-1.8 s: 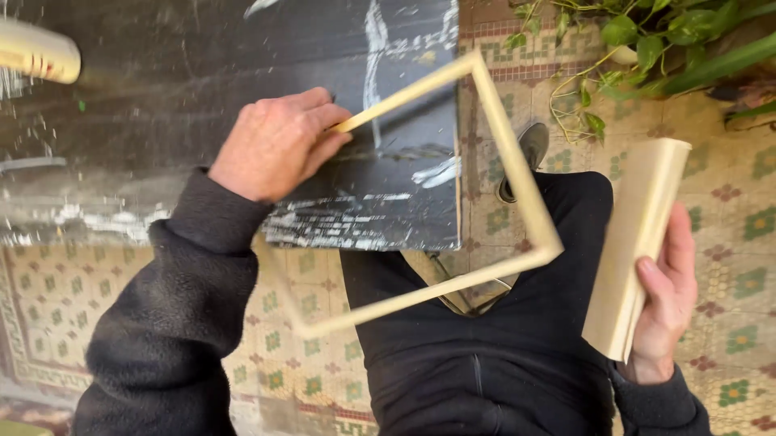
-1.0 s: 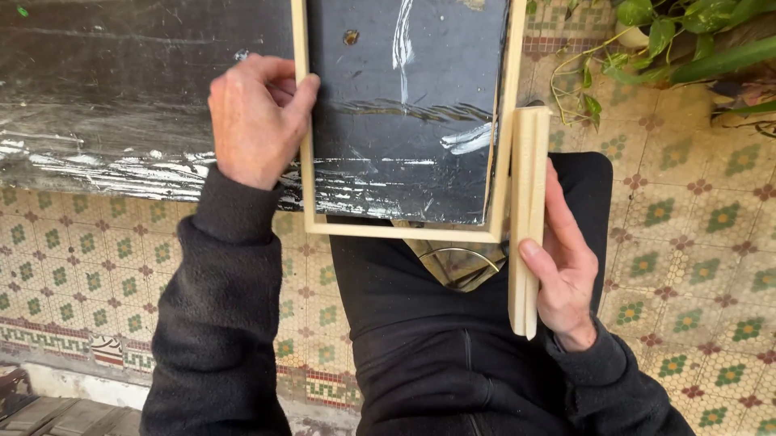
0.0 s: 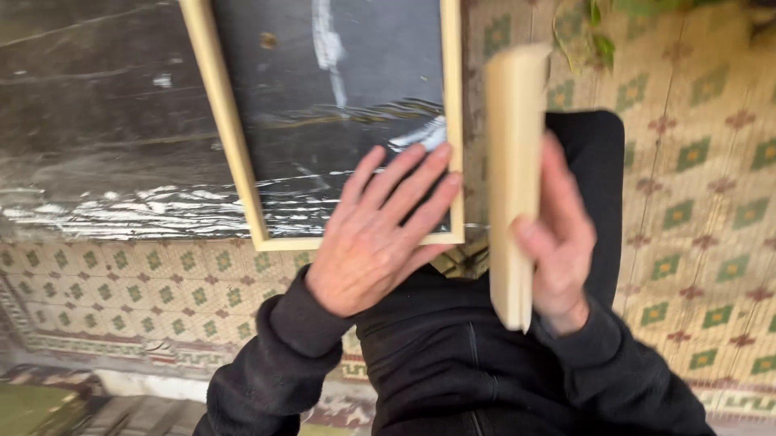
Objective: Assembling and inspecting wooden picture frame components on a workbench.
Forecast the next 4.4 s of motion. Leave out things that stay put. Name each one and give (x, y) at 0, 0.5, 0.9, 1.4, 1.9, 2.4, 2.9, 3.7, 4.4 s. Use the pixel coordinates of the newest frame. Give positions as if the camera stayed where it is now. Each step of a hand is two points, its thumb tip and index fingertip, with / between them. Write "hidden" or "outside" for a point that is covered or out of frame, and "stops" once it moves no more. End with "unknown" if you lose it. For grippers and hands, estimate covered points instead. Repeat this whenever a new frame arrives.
light wooden picture frame: (339, 103) (360, 89) (350, 109) (342, 103) (345, 102) (356, 83) (356, 68) (342, 61) (343, 79)
long pale sanding block: (515, 188) (493, 227) (474, 255) (473, 143) (463, 23) outside (485, 44) outside outside
left hand: (449, 253)/(459, 168) (458, 241)/(465, 164) (458, 248)/(449, 169) (457, 252)/(443, 173) (448, 254)/(444, 175) (440, 253)/(447, 171) (438, 261)/(451, 175) (444, 255)/(450, 176) (447, 260)/(448, 182)
right hand: (515, 223)/(539, 148) (497, 246)/(518, 171) (467, 235)/(496, 160) (459, 168)/(499, 89) (460, 35)/outside outside (474, 71)/outside outside outside

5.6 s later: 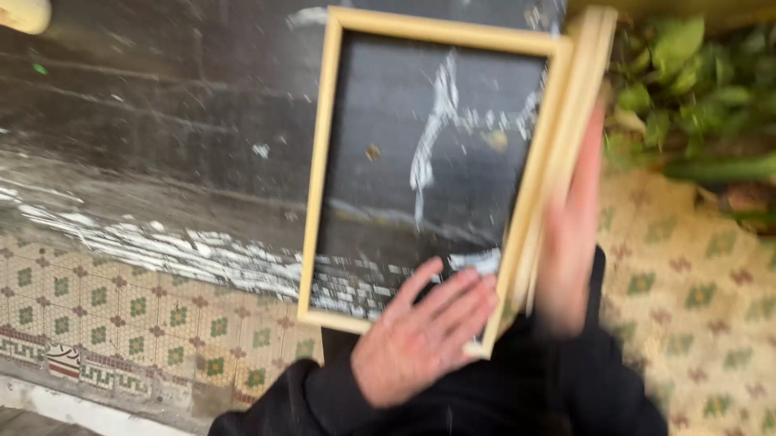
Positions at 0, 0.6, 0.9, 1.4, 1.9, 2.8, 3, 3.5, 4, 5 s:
light wooden picture frame: (427, 184) (411, 207) (408, 216) (418, 203) (422, 188) (418, 190) (418, 195) (410, 195) (411, 197) (417, 213)
long pale sanding block: (564, 163) (555, 175) (539, 237) (552, 198) (563, 194) (527, 282) (567, 115) (542, 226) (522, 272) (645, 107)
left hand: (474, 360)/(491, 295) (467, 362)/(490, 298) (466, 359)/(489, 296) (472, 354)/(497, 294) (467, 358)/(496, 293) (467, 355)/(483, 290) (466, 359)/(489, 294) (463, 352)/(480, 288) (461, 352)/(480, 291) (462, 362)/(482, 298)
right hand: (568, 142)/(607, 67) (556, 183)/(592, 136) (536, 249)/(578, 191) (542, 222)/(591, 162) (541, 219)/(583, 158) (511, 296)/(546, 247) (560, 98)/(582, 64) (521, 257)/(569, 192) (498, 307)/(540, 254) (703, 82)/(689, 86)

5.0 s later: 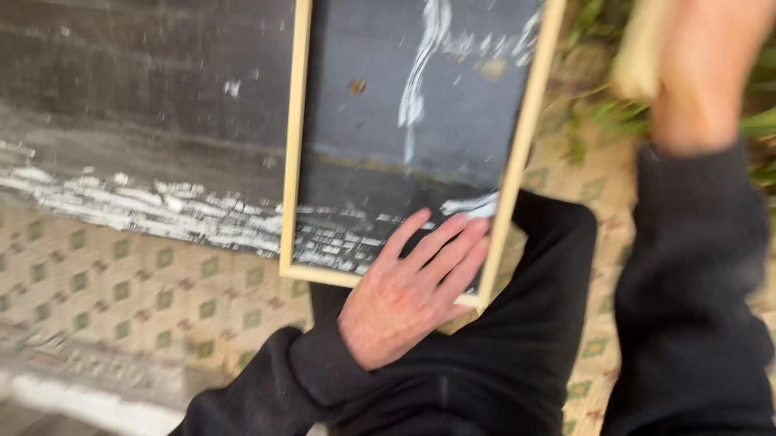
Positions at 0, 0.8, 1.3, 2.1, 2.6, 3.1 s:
light wooden picture frame: (410, 143) (402, 103) (423, 114) (388, 143) (412, 165) (385, 171)
long pale sanding block: (645, 30) (582, 245) (595, 263) (624, 265) (645, 292) (651, 288)
left hand: (462, 301)/(481, 227) (475, 303)/(497, 278) (512, 95)/(506, 71) (336, 31)/(322, 17) (282, 36)/(271, 22) (270, 56)/(260, 43)
right hand: outside/(691, 2) (583, 254)/(600, 217) (594, 268)/(615, 227) (622, 287)/(651, 237) (648, 306)/(681, 246) (653, 302)/(687, 244)

